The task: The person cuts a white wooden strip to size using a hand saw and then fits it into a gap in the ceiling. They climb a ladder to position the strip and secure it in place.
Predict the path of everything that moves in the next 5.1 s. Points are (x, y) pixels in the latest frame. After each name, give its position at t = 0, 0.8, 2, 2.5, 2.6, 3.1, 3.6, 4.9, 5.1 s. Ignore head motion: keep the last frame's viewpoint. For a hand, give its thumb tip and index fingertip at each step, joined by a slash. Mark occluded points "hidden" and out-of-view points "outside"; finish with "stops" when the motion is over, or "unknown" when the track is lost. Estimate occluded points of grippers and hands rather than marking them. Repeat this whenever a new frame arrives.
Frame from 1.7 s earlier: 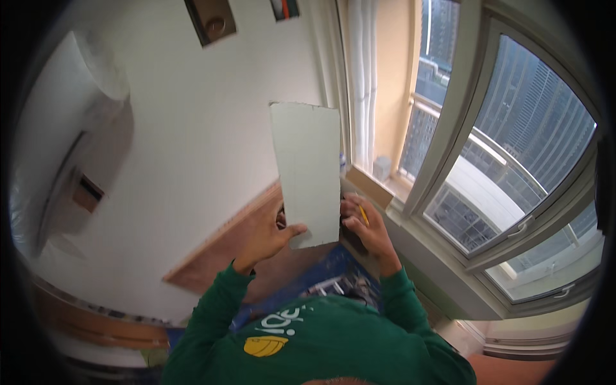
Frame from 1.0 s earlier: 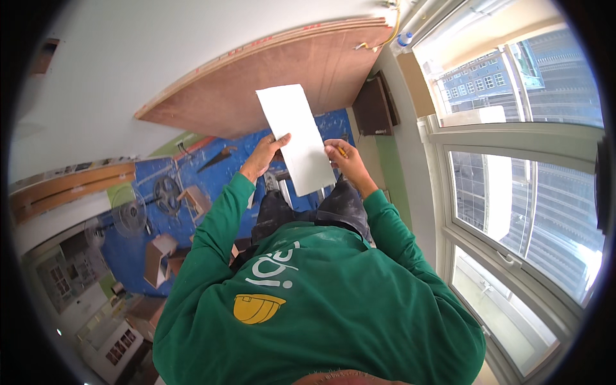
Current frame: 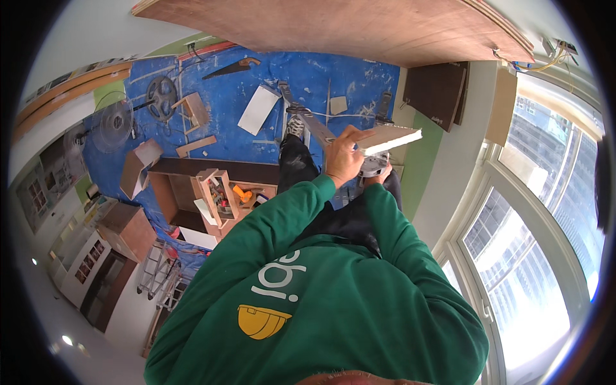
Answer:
white board strip: (385, 139) (385, 149) (386, 145) (392, 147) (394, 146) (390, 135) (158, 130) (182, 138) (192, 126)
left hand: (369, 145)/(370, 133) (360, 152)/(371, 140) (373, 149)/(369, 141) (370, 151)/(376, 140) (372, 150)/(379, 139) (373, 140)/(374, 133) (162, 139)/(163, 135) (184, 139)/(188, 140) (193, 127)/(196, 127)
right hand: (386, 152)/(376, 153) (383, 163)/(370, 163) (380, 154)/(370, 157) (379, 157)/(372, 155) (378, 157)/(379, 154) (399, 155)/(393, 151) (412, 150)/(403, 151) (191, 76)/(195, 74) (192, 94)/(196, 93)

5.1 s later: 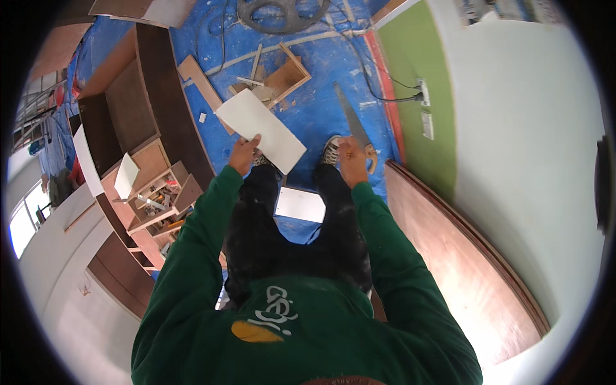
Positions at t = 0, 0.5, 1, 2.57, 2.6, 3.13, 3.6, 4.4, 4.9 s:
white board strip: (261, 131) (283, 100) (274, 97) (264, 93) stops
hand saw with wooden handle: (354, 125) (354, 125) (354, 125) (360, 95) (355, 92) (273, 113) (275, 113) (271, 109) (268, 107)
yellow pencil: hidden (322, 113) (388, 121) hidden hidden (320, 129) (313, 124) (309, 121) (303, 122)
left hand: (260, 135)/(258, 136) (281, 102)/(280, 101) (266, 96)/(268, 96) (202, 66)/(193, 64) (196, 68)/(189, 64) (216, 98)/(216, 95) (231, 95)/(221, 94) (227, 93)/(221, 91) (227, 88)/(217, 87)
right hand: (342, 142)/(340, 143) (313, 99)/(313, 102) (384, 105)/(378, 95) (401, 142)/(406, 139) (399, 137)/(405, 134) (309, 139)/(314, 132) (305, 128)/(312, 126) (301, 123)/(307, 123) (299, 127)/(299, 122)

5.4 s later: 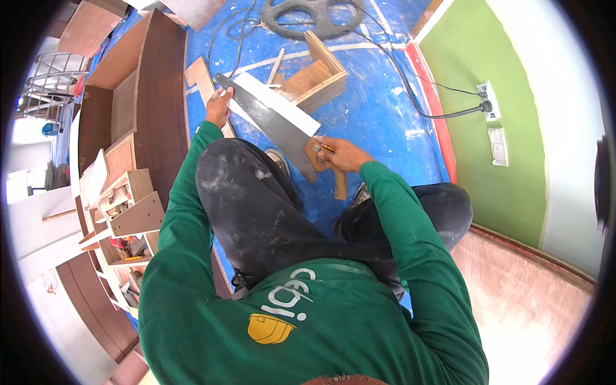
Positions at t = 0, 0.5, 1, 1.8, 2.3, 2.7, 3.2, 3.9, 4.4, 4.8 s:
hand saw with wooden handle: (280, 130) (279, 130) (280, 129) (283, 130) (287, 130) (287, 129) (285, 132) (289, 129) (286, 126) (318, 97)
yellow pencil: (326, 147) (326, 147) (327, 148) (326, 145) (293, 103) (264, 71) (245, 78) hidden hidden (393, 136)
left hand: (232, 87)/(225, 88) (230, 90)/(223, 90) (229, 88)/(222, 90) (256, 113)/(230, 90) (265, 116)/(232, 90) (267, 118)/(233, 91) (268, 119)/(235, 91) (266, 115)/(233, 90) (265, 108)/(228, 95) (223, 90)/(218, 87)
right hand: (320, 154)/(317, 139) (319, 153)/(316, 138) (319, 152)/(317, 137) (319, 151)/(315, 137) (348, 104)/(350, 106) (262, 68)/(260, 72) (241, 81)/(241, 79) (298, 119)/(305, 124) (330, 149)/(330, 153) (377, 128)/(375, 130)

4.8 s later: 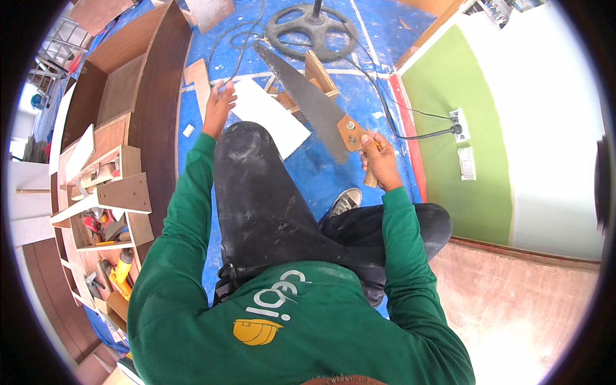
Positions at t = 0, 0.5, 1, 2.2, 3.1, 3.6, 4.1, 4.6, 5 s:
white board strip: (269, 117) (269, 117) (269, 117) (269, 117) (275, 117) (270, 78) (283, 72) (285, 76) (276, 77)
hand saw with wooden handle: (316, 106) (267, 124) (285, 166) (277, 159) (358, 100) (368, 94) (337, 84) (347, 89) (317, 100)
yellow pencil: (376, 145) (333, 135) (320, 148) hidden hidden (349, 137) stops
left hand: (231, 86)/(222, 85) (227, 102)/(239, 104) (228, 161)/(235, 163) (247, 137)/(241, 129) (254, 102)/(235, 92) (252, 37)/(243, 24) (275, 40)/(265, 27) (271, 44)/(262, 31) (260, 38)/(252, 35)
right hand: (364, 137)/(360, 140) (316, 147)/(320, 138) (314, 179)/(316, 162) (323, 137)/(307, 153) (375, 158)/(374, 156) (380, 157)/(378, 155) (359, 157)/(360, 148) (365, 160)/(364, 151) (342, 164)/(347, 152)

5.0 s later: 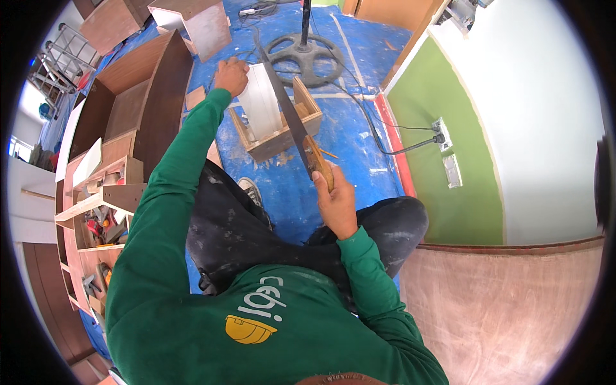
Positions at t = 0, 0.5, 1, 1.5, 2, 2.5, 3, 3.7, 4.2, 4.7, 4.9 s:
white board strip: (259, 101) (261, 103) (260, 104) (270, 123) (280, 121) (275, 129) (269, 129) (267, 131) (266, 133) (275, 124) (293, 123)
hand saw with wooden handle: (292, 117) (287, 127) (286, 138) (289, 131) (307, 143) (292, 150) (279, 156) (275, 139) (280, 145) (300, 141) (326, 141)
small plywood stool: (281, 127) (281, 127) (281, 127) (300, 139) (300, 160) stops
left hand: (248, 67)/(242, 65) (253, 63)/(249, 66) (250, 63)/(246, 67) (259, 87)/(254, 83) (274, 85)/(269, 77) (268, 103)/(265, 95) (257, 114)/(251, 104) (253, 113)/(249, 103) (249, 116)/(243, 105) (268, 102)/(266, 87) (282, 93)/(280, 75)
right hand: (317, 174)/(322, 164) (311, 186)/(318, 171) (313, 202)/(323, 185) (308, 182)/(316, 171) (326, 205)/(336, 192) (314, 200)/(323, 189) (299, 204)/(309, 191) (290, 176)/(297, 163) (297, 186)/(306, 180) (327, 198)/(335, 183) (361, 208)/(369, 185)

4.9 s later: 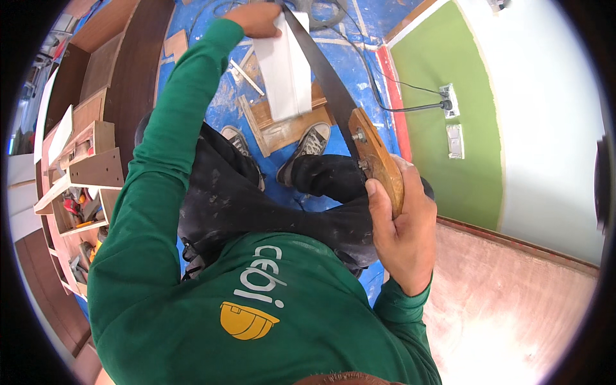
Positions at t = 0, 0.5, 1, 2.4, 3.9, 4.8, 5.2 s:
white board strip: (285, 67) (294, 104) stops
hand saw with wooden handle: (337, 96) (313, 121) (317, 125) (310, 116) (336, 164) (311, 120) (335, 162)
left hand: (275, 33)/(274, 14) (286, 82)/(280, 67) (283, 91)/(276, 73) stops
right hand: (374, 184)/(386, 157) (340, 181)/(350, 165) (347, 189)/(356, 172) (335, 168)/(342, 152) (371, 231)/(377, 211) (335, 160)/(342, 148) (372, 221)/(378, 204)

